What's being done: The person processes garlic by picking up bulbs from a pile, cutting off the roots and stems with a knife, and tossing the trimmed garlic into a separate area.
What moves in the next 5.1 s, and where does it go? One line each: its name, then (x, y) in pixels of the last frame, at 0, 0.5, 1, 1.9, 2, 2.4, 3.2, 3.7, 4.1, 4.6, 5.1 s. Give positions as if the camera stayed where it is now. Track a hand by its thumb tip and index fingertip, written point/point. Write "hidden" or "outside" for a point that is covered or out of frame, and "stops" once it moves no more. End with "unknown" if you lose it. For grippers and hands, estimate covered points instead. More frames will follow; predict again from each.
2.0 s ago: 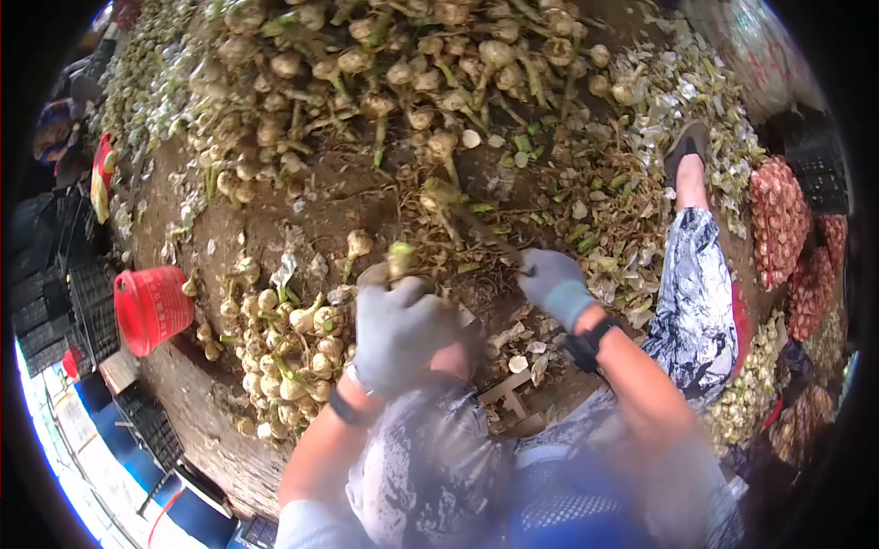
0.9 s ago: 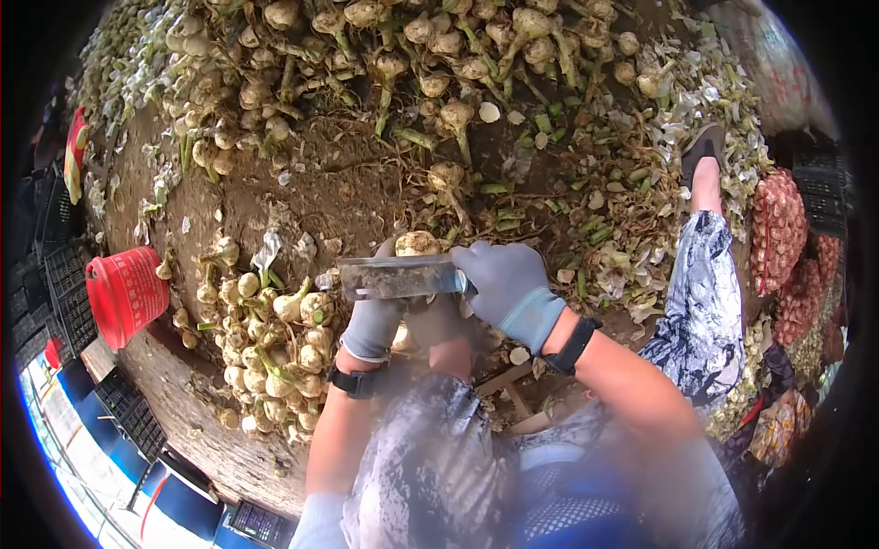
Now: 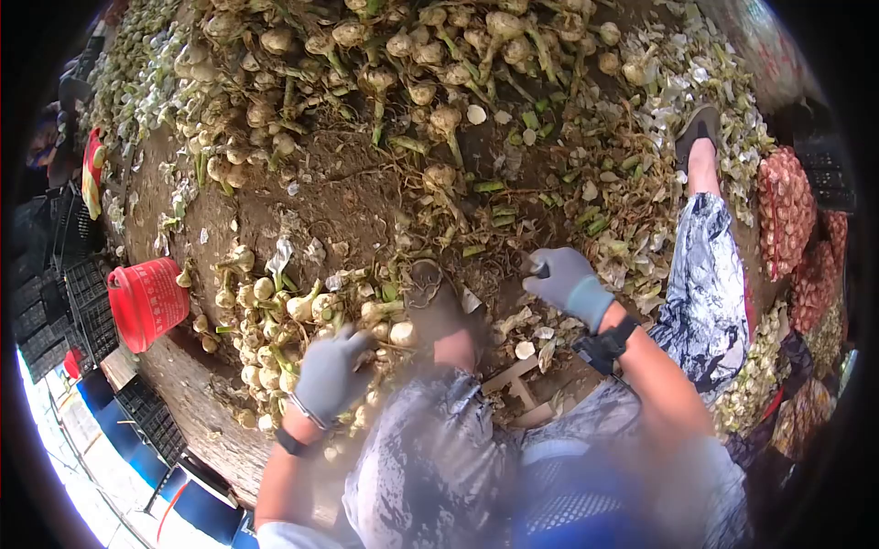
broad-bladed knife: (516, 242) (540, 181) (432, 250) (449, 279) (480, 267) (469, 213) (562, 199) (495, 141) (439, 241) (510, 202) (538, 233)
garlic bulb: (439, 178) (453, 178) (448, 215) (457, 249) (455, 267) (457, 253) hidden hidden hidden hidden hidden
garlic bulb: (379, 78) (379, 78) (379, 78) (379, 78) (379, 78) (379, 78) (381, 82) (456, 206) (452, 214) (459, 226) hidden
left hand: (363, 362)/(374, 348) (459, 197)/(439, 197) (455, 252)/(429, 211) (462, 292)/(451, 253) (469, 305)/(456, 253) (469, 289)/(475, 275) (395, 94)/(390, 93) (474, 225)/(465, 197) (454, 253)/(429, 202) (482, 249)/(463, 224) (406, 349)/(412, 339)
right hand: (533, 286)/(536, 277) (523, 238)/(525, 229) (507, 247)/(489, 226) (498, 269)/(492, 257) (517, 264)/(510, 258) (506, 256)/(505, 247) (552, 250)/(557, 241) (470, 211)/(472, 195) (512, 247)/(497, 227) (543, 240)/(542, 227) (547, 279)/(549, 272)

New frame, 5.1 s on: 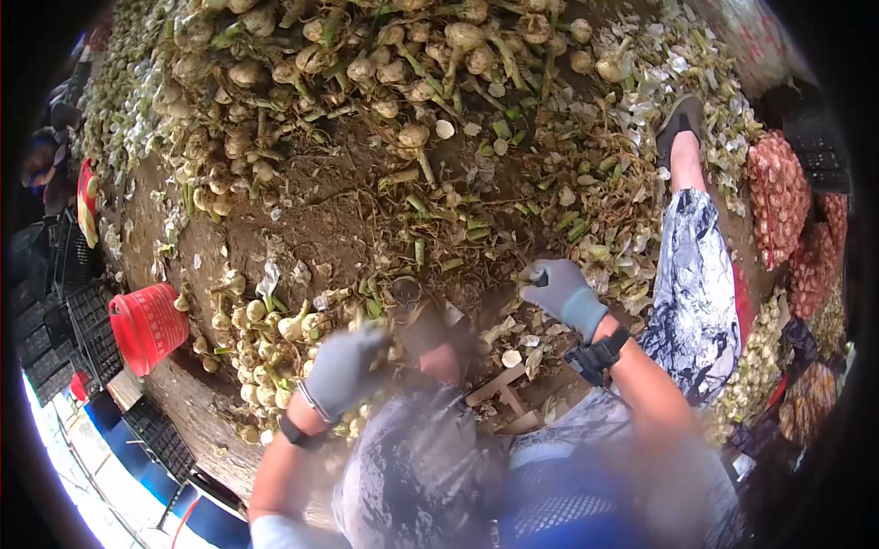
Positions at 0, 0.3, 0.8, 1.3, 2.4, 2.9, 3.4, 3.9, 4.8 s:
broad-bladed knife: (514, 244) (519, 204) (513, 143) (421, 269) (535, 201) (568, 183) (585, 168) (472, 176) (467, 237)
garlic bulb: (413, 137) (413, 137) (462, 218) (430, 237) hidden hidden hidden hidden hidden
garlic bulb: (386, 107) (386, 107) (386, 107) (386, 107) (386, 107) (386, 107) (412, 128) (438, 228) (425, 249)
left hand: (384, 367)/(390, 358) (410, 200)/(399, 203) (460, 239)/(456, 215) (436, 276)/(422, 227) (330, 315)/(318, 278) (516, 252)/(528, 223) (405, 147)/(394, 143) (448, 250)/(440, 217) (444, 283)/(455, 263)
right hand: (524, 290)/(527, 282) (516, 261)/(522, 249) (474, 204)/(472, 192) (494, 265)/(476, 246) (521, 261)/(522, 251) (543, 234)/(542, 228) (557, 218)/(556, 211) (462, 236)/(461, 210) (483, 264)/(486, 254)

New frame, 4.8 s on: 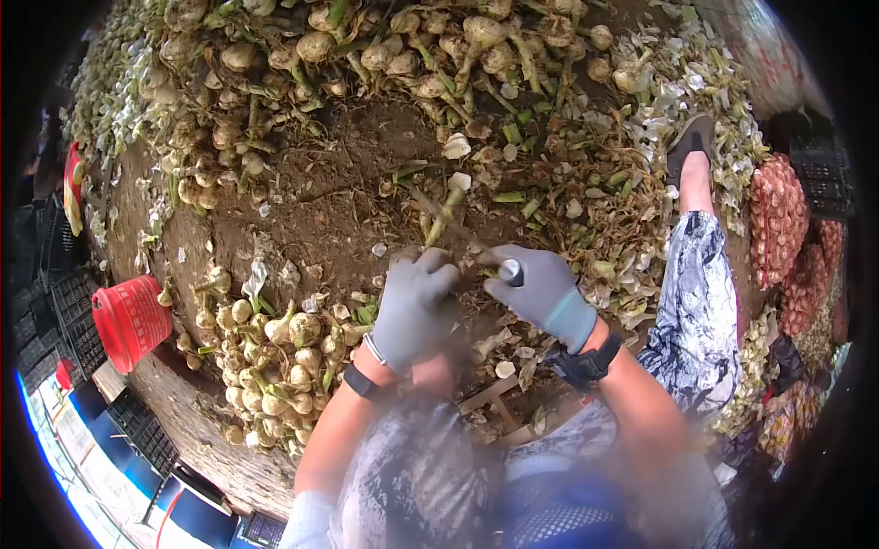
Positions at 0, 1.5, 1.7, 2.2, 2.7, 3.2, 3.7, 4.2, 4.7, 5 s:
broad-bladed knife: (474, 251) (549, 193) (497, 173) (422, 195) (451, 225) (403, 281) (464, 254) (521, 237) (354, 208) (600, 162)
garlic bulb: hidden (431, 218) (431, 218) (431, 218) (412, 248) (419, 251) (420, 276) hidden hidden hidden
small garlic bulb with curved stem: hidden (416, 180) (402, 190) (401, 194) (401, 199) (401, 199) (401, 199) (401, 199) hidden hidden
left hand: (448, 300)/(461, 279) (427, 228)/(418, 195) (411, 227)/(407, 201) (340, 244)/(332, 214) (428, 262)/(417, 225) (425, 277)/(412, 236) (430, 283)/(425, 258) (341, 357)/(342, 337) (346, 243)/(318, 225) (423, 235)/(386, 210)
right hand: (491, 282)/(493, 270) (523, 248)/(535, 263) (483, 237)/(498, 247) (452, 219)/(451, 199) (453, 262)/(450, 237) (475, 282)/(457, 262) (483, 274)/(486, 267) (514, 291)/(516, 279) (402, 216)/(401, 198) (558, 210)/(552, 210)

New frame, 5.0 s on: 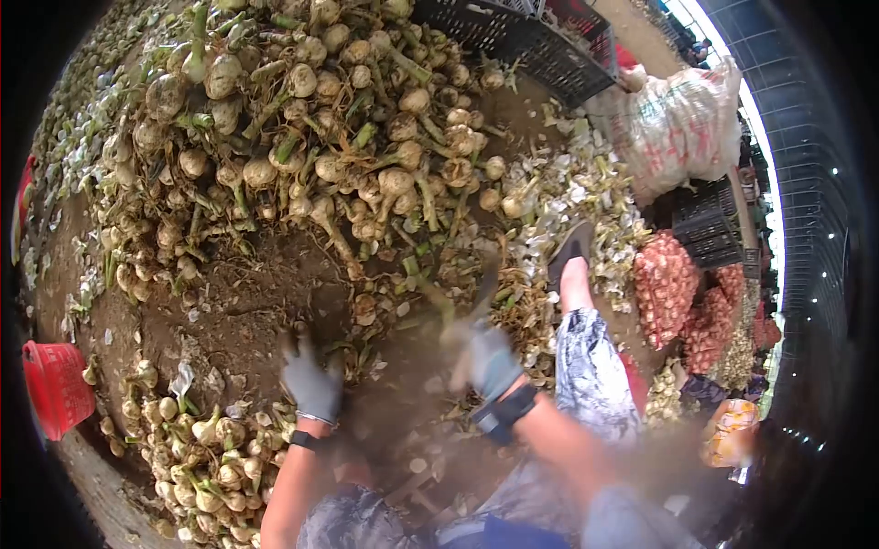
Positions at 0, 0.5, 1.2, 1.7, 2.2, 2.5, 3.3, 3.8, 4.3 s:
broad-bladed knife: (485, 288) (581, 179) (504, 283) (372, 313) (339, 377) (402, 340) (445, 320) (472, 298) (425, 323)
garlic bulb: hidden hidden (330, 211) (350, 345) (348, 355) (362, 384) hidden hidden hidden
bunch of garlic bulbs with stems: hidden hidden hidden hidden hidden hidden (223, 99) (261, 83) (253, 328)
left hand: (337, 355)/(305, 331) (315, 234)/(288, 226) (343, 227)/(347, 229) (360, 367)/(347, 335) (359, 385)/(338, 346) (381, 399)/(365, 364) (283, 187)/(263, 143) (290, 131)/(262, 118) (308, 349)/(312, 324)
right hand: (450, 331)/(445, 330) (555, 203)/(526, 200) (471, 334)/(463, 322) (372, 355)/(374, 325) (391, 379)/(380, 364) (419, 364)/(421, 356) (439, 371)/(441, 363) (456, 349)/(452, 340) (415, 372)/(416, 359)

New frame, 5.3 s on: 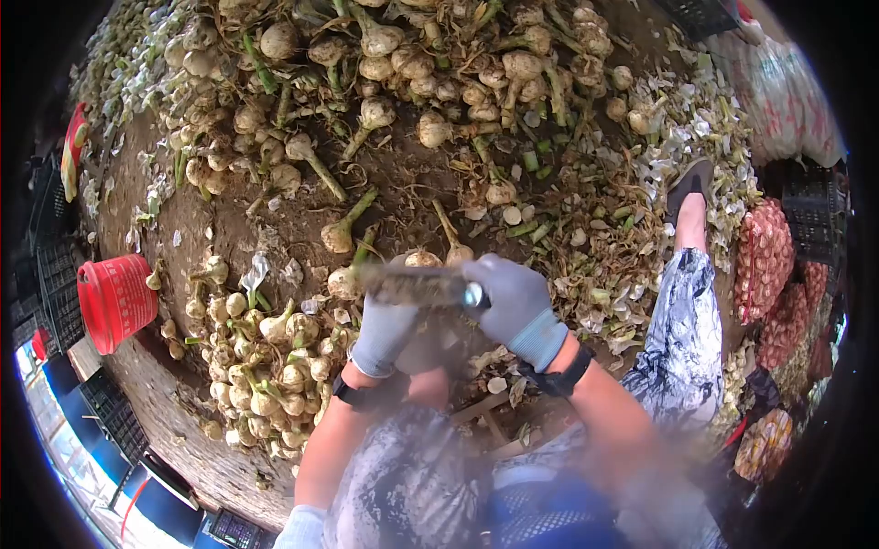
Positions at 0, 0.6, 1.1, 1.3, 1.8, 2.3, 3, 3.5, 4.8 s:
broad-bladed knife: (416, 287) (412, 304) (508, 211) (438, 298) (486, 310) (656, 262) (784, 418) (741, 379) (628, 275)
garlic bulb: (422, 262) (427, 276) (457, 282) (451, 286) (454, 347) (578, 365) (740, 506) (648, 507) (649, 518)
left hand: (426, 295)/(427, 258) (435, 301)/(424, 271) (450, 294)/(454, 266) (460, 307)/(466, 291) (459, 365)/(472, 338) (561, 389)/(582, 353) outside/(703, 512) (679, 498)/(682, 463) (694, 515)/(677, 473)
right hand: (470, 293)/(460, 269) (474, 308)/(463, 288) (472, 303)/(476, 285) (495, 324)/(486, 302) (515, 327)/(508, 316) (580, 343)/(565, 306) (725, 477)/(742, 445) (653, 464)/(660, 435) (568, 335)/(560, 334)

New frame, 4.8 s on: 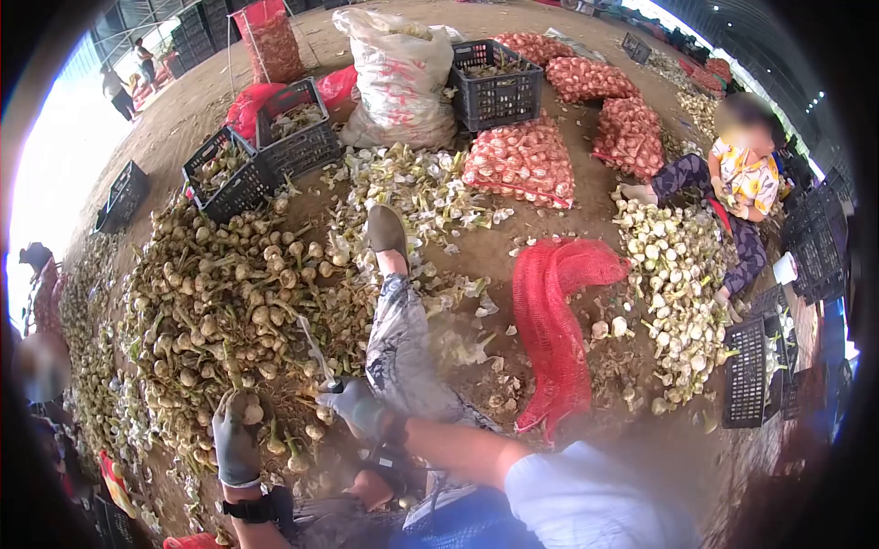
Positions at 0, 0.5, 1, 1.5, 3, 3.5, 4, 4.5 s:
broad-bladed knife: (316, 351) (316, 351) (324, 387) (368, 361) (347, 365) (351, 386) (347, 197) (341, 403)
garlic bulb: hidden hidden hidden hidden (341, 430) (352, 461) (338, 466) (343, 447)
left hand: (239, 395)/(251, 393) (246, 397)/(256, 390) (278, 413)/(273, 403) (247, 465)/(250, 467) (341, 424)/(347, 420) (373, 467)/(357, 446) (358, 473)/(353, 448) (361, 448)/(351, 429)
right hand: (316, 396)/(324, 399) (321, 399)/(323, 393) (335, 422)/(334, 417) (370, 399)/(372, 398) (349, 419)/(345, 412) (362, 441)/(360, 436) (321, 320)/(315, 318) (339, 433)/(338, 424)

